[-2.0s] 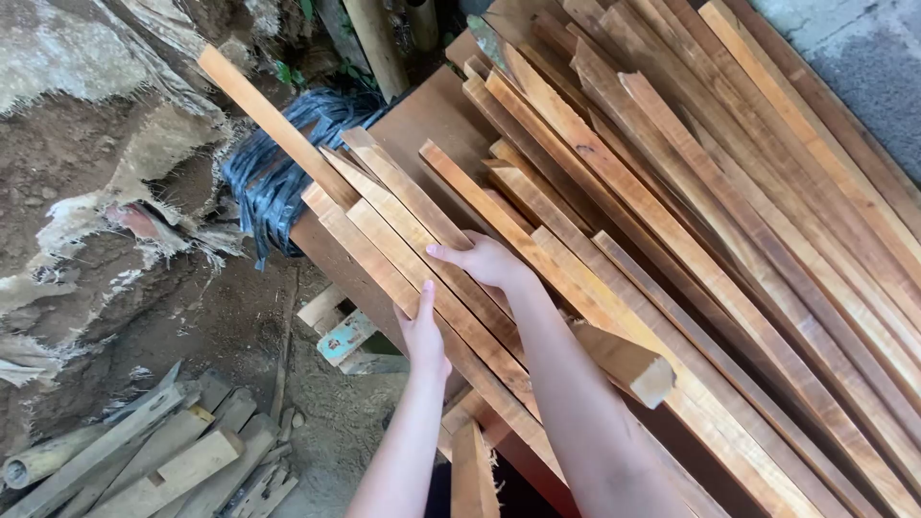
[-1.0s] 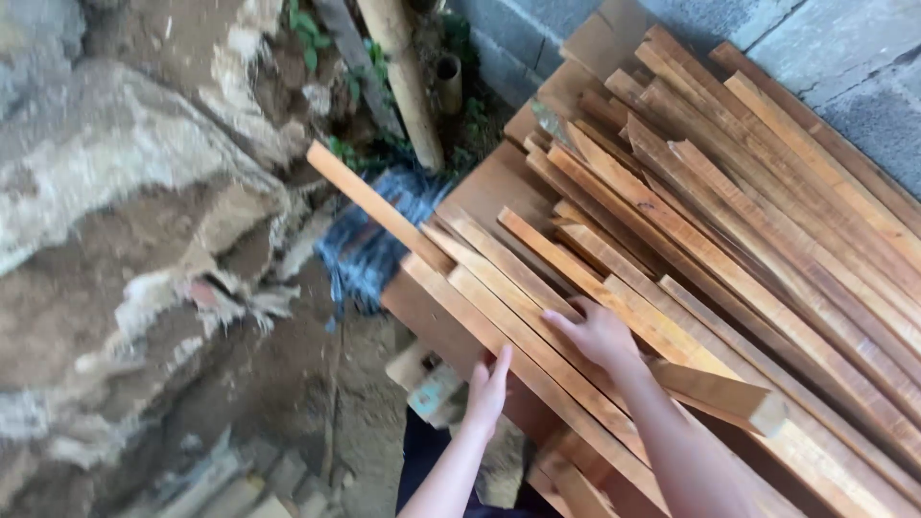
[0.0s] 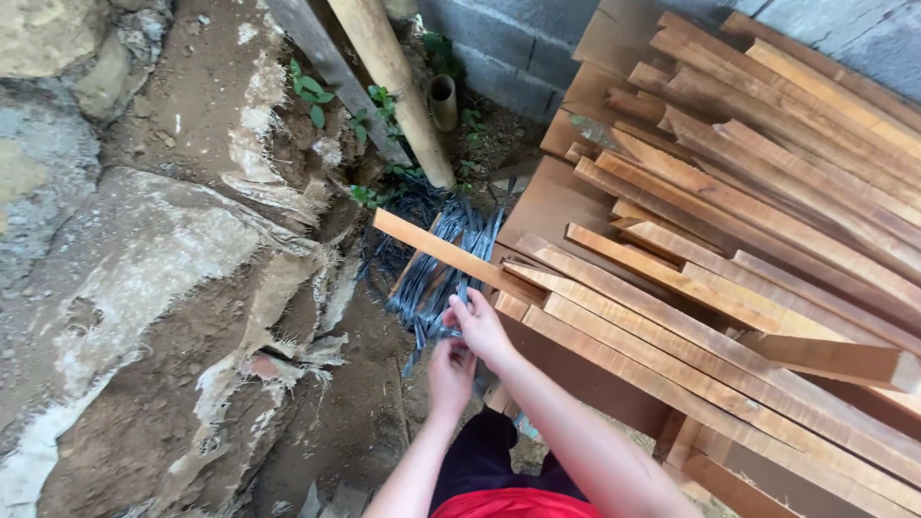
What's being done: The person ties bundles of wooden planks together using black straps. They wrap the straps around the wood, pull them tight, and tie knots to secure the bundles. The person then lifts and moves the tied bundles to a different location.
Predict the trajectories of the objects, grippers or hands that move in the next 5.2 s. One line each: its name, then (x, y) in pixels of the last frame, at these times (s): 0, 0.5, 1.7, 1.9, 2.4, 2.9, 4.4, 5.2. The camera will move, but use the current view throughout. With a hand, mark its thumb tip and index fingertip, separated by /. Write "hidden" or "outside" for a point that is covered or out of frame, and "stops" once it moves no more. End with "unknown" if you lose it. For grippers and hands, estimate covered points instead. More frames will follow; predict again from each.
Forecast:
black strap: (460, 295) (698, 290) (761, 466) (719, 460) (750, 447) (701, 338) (798, 368) (770, 339)
left hand: (473, 350)/(465, 344) (546, 393)/(537, 387) (623, 401)/(630, 390) (610, 381)/(579, 381) (604, 398)/(591, 390) (653, 450)/(646, 436) (840, 371)/(834, 353) (797, 359)/(779, 340)
right hand: (454, 299)/(452, 291) (713, 297)/(713, 285) (741, 383)/(751, 346) (728, 381)/(738, 342) (819, 454)/(794, 420) (736, 352)/(733, 342) (777, 360)/(770, 354) (782, 342)/(773, 340)

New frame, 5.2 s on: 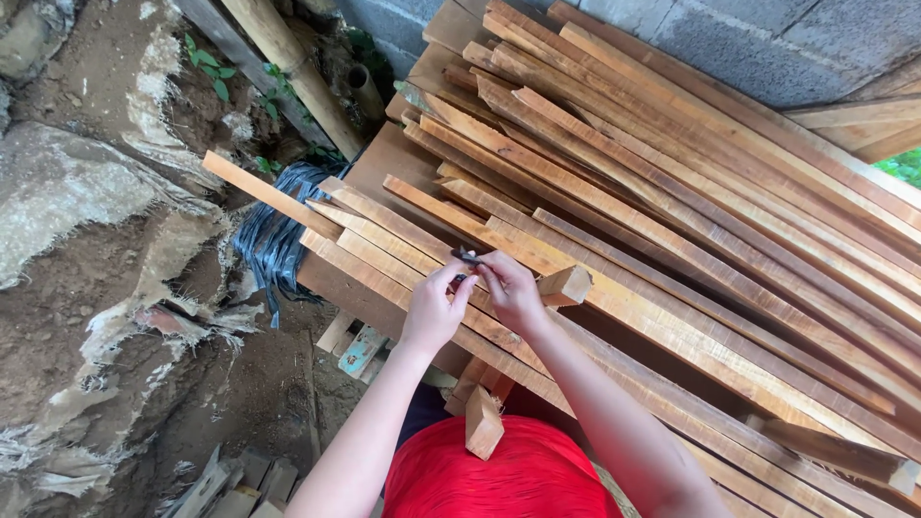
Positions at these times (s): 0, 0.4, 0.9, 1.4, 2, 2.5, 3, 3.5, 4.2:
black strap: (465, 263) (460, 279) (470, 263) (484, 252) (484, 250) (487, 249) (465, 286) (475, 277) (483, 258)
left hand: (473, 278)/(469, 264) (462, 280)/(462, 270) (460, 282)/(447, 252) (453, 343)/(451, 326) (439, 339)/(435, 325) (450, 329)/(446, 316) (468, 287)/(460, 258) (462, 266)/(459, 297) (495, 259)/(497, 249)
right hand: (482, 270)/(477, 268) (474, 285)/(469, 281) (485, 275)/(480, 275) (502, 265)/(496, 262) (500, 259)/(494, 255) (497, 260)/(490, 260) (469, 297)/(465, 294) (486, 271)/(480, 276) (504, 250)/(499, 250)

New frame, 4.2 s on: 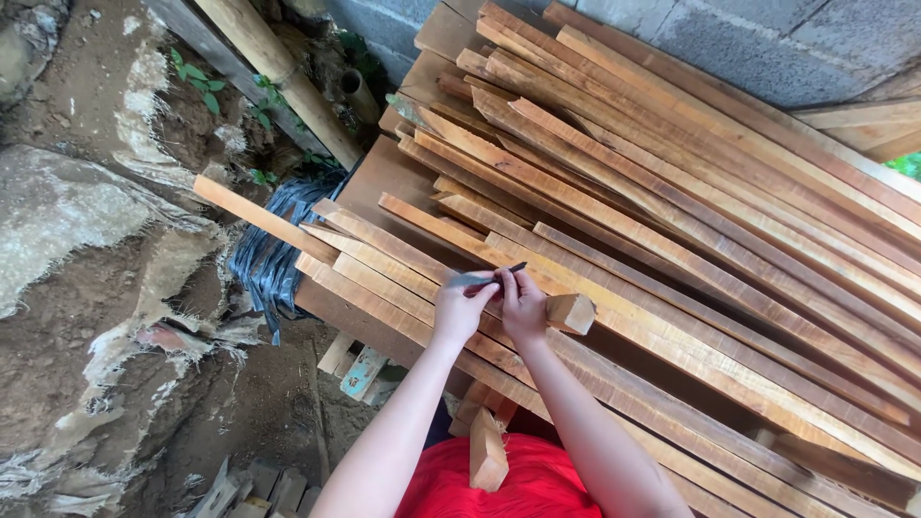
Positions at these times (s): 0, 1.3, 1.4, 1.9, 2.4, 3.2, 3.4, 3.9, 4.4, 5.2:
black strap: (482, 282) (482, 278) (481, 294) (473, 305) (473, 306) (476, 302) (473, 296) (486, 283) (489, 290) (480, 283)
left hand: (495, 285)/(496, 273) (479, 277)/(489, 273) (467, 299)/(473, 296) (454, 316)/(467, 333) (457, 317)/(464, 339) (485, 257)/(482, 249) (479, 307)/(464, 271) (482, 300)/(481, 299) (482, 305)/(480, 308) (476, 302)/(475, 308)
right hand: (504, 271)/(498, 272) (502, 258)/(495, 258) (499, 265)/(493, 270) (492, 269)/(498, 277) (486, 274)/(488, 287) (489, 282)/(492, 287) (489, 272)/(489, 286) (493, 265)/(487, 278) (485, 276)/(483, 284) (483, 288)/(478, 290)

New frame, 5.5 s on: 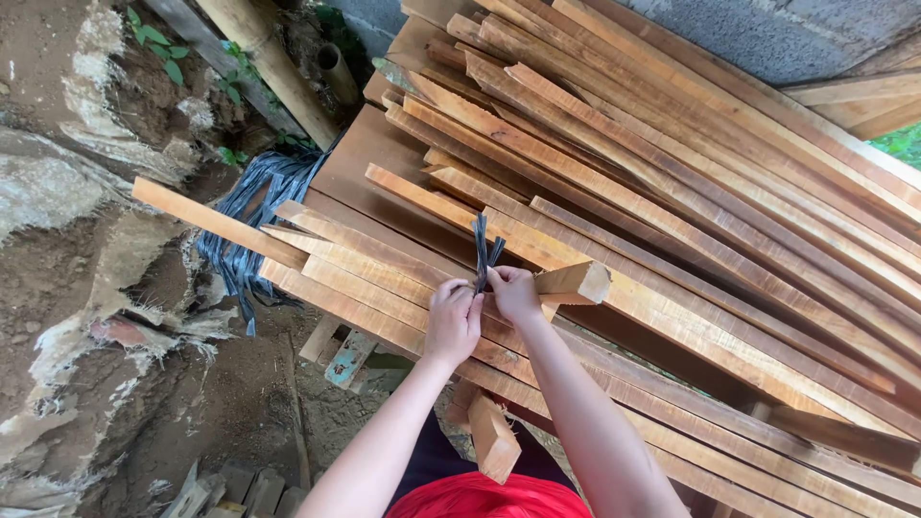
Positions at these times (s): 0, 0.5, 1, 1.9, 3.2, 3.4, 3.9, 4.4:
black strap: (482, 273) (490, 276) (495, 284) (481, 282) (486, 275) (479, 274) (474, 273) (461, 276)
left hand: (482, 296)/(479, 299) (480, 301)/(475, 297) (481, 304)/(476, 301) (480, 296)/(475, 305) (483, 295)/(477, 301) (484, 294)/(477, 303) (476, 292)/(474, 304) (457, 252)/(451, 270)
right hand: (485, 271)/(481, 280) (487, 263)/(480, 273) (474, 266)/(470, 273) (474, 273)/(467, 276) (484, 261)/(476, 274) (481, 253)/(477, 268) (471, 254)/(467, 260) (469, 254)/(476, 256)

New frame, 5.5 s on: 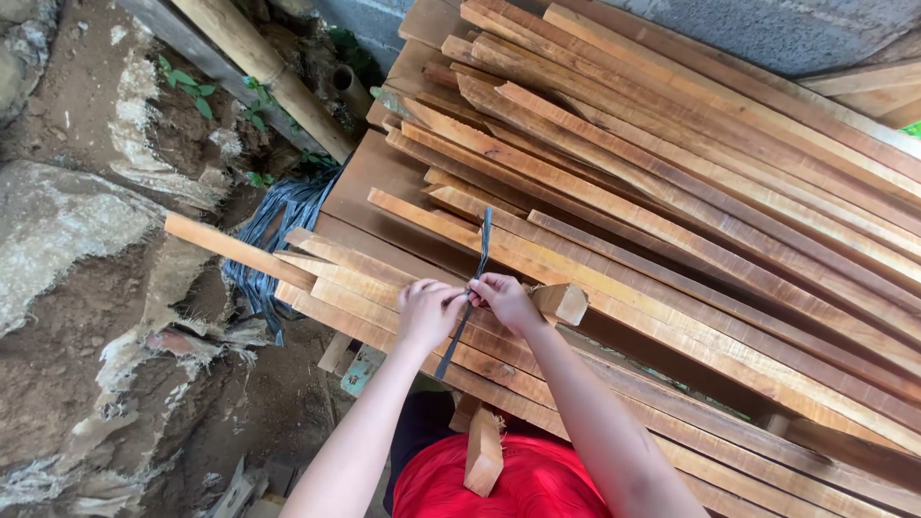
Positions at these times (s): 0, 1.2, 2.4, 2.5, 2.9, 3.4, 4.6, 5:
left hand: (464, 298)/(461, 294) (468, 293)/(461, 293) (460, 281)/(448, 281) (458, 285)/(443, 285) (475, 283)/(467, 284) (479, 299)/(473, 303) stops
right hand: (472, 282)/(470, 292) (477, 297)/(474, 297) (486, 324)/(495, 328) (484, 319)/(493, 321) (487, 274)/(480, 281) (485, 256)/(481, 267) (492, 259)/(482, 273) (487, 262)/(489, 263)

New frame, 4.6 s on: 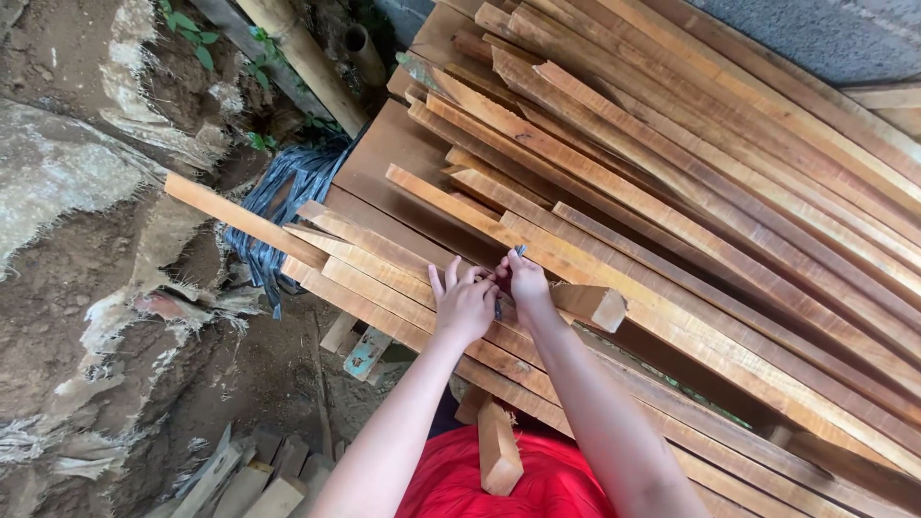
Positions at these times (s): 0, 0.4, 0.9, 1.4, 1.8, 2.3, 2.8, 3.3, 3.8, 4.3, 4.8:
bundle of wooden planks: (518, 354) (518, 354) (518, 354) (511, 349) (515, 346) (521, 331) (520, 339) stops
black strap: hidden hidden hidden hidden hidden hidden hidden hidden (271, 257) (314, 277) (515, 318)
left hand: (494, 289)/(494, 283) (497, 290)/(493, 290) (489, 286)/(480, 264) (410, 321)/(415, 319) (414, 317)/(422, 315) (423, 301)/(432, 306) (398, 321)/(406, 322) (260, 276)/(259, 270) (264, 273)/(261, 271) (281, 290)/(286, 287) (405, 325)/(407, 320)
right hand: (514, 249)/(503, 262) (507, 250)/(510, 252) (510, 247)/(500, 261) (457, 298)/(495, 313) (461, 293)/(482, 300) (457, 274)/(492, 280) (435, 276)/(452, 250) (286, 279)/(288, 269) (279, 245)/(289, 258) (323, 284)/(318, 290) (497, 322)/(520, 332)

